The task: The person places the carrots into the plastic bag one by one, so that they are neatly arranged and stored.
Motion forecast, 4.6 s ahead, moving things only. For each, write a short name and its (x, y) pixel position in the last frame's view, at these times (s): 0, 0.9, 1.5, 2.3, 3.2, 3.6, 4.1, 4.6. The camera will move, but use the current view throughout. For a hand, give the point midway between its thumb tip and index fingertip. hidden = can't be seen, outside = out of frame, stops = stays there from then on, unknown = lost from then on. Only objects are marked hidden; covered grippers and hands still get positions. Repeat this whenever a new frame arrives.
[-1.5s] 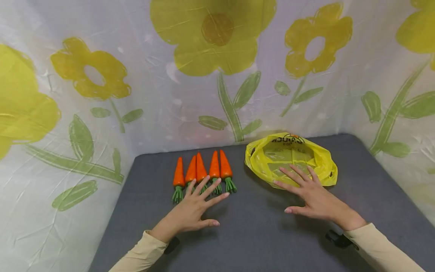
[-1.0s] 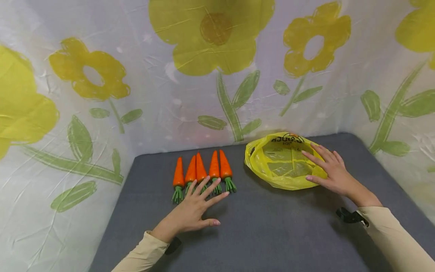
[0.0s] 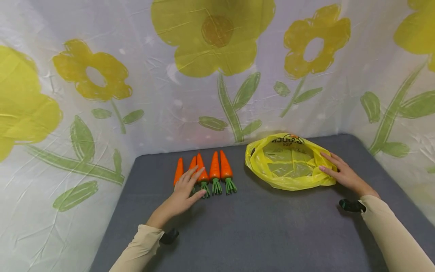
left hand: (201, 179) (176, 173) (177, 175) (172, 174) (172, 170) stops

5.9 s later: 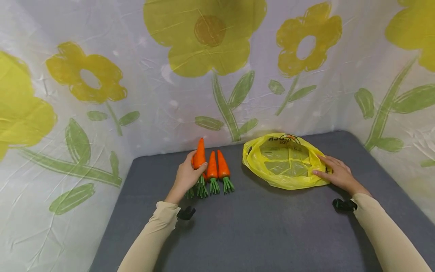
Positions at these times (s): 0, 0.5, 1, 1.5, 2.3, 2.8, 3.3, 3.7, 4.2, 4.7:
orange toy carrot: (200, 157) (216, 156) (235, 153) (249, 153) (279, 156) (292, 158) (300, 159) (304, 160) stops
left hand: (198, 156) (215, 155) (232, 152) (247, 153) (277, 156) (289, 159) (298, 160) (303, 163) (301, 166) (300, 165)

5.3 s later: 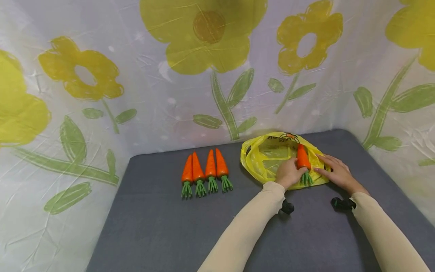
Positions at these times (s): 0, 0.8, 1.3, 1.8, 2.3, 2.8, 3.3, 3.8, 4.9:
left hand: (298, 163) (305, 168) (301, 163) (301, 162) (300, 159) (278, 157) (230, 152) (194, 156) (182, 166)

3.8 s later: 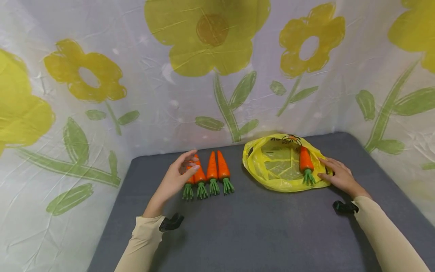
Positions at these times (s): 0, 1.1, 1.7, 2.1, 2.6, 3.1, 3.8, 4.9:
orange toy carrot: (190, 175) (190, 175) (190, 175) (189, 173) (186, 172) (184, 170) (187, 162) (215, 159)
left hand: (196, 158) (183, 167) (183, 171) (185, 173) (183, 173) (181, 173) (184, 163) (213, 161)

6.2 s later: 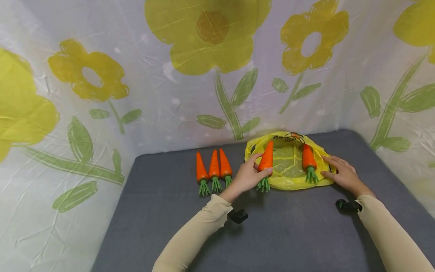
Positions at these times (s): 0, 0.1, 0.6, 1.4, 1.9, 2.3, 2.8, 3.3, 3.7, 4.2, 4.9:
orange toy carrot: (266, 159) (270, 160) (285, 158) (296, 158) (300, 160) stops
left hand: (263, 160) (267, 160) (282, 159) (294, 158) (293, 159) (294, 164) (295, 160) (297, 164) (298, 166) (289, 158) (264, 165)

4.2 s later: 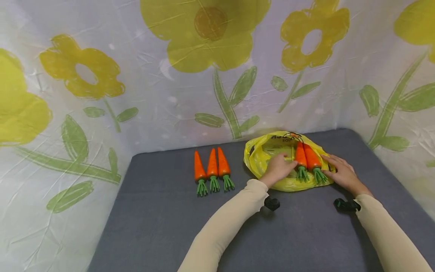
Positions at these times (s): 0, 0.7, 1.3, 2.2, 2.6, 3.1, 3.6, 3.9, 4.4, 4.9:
left hand: (288, 157) (263, 165) (206, 159) (196, 170) (195, 170) (192, 169) (191, 167) stops

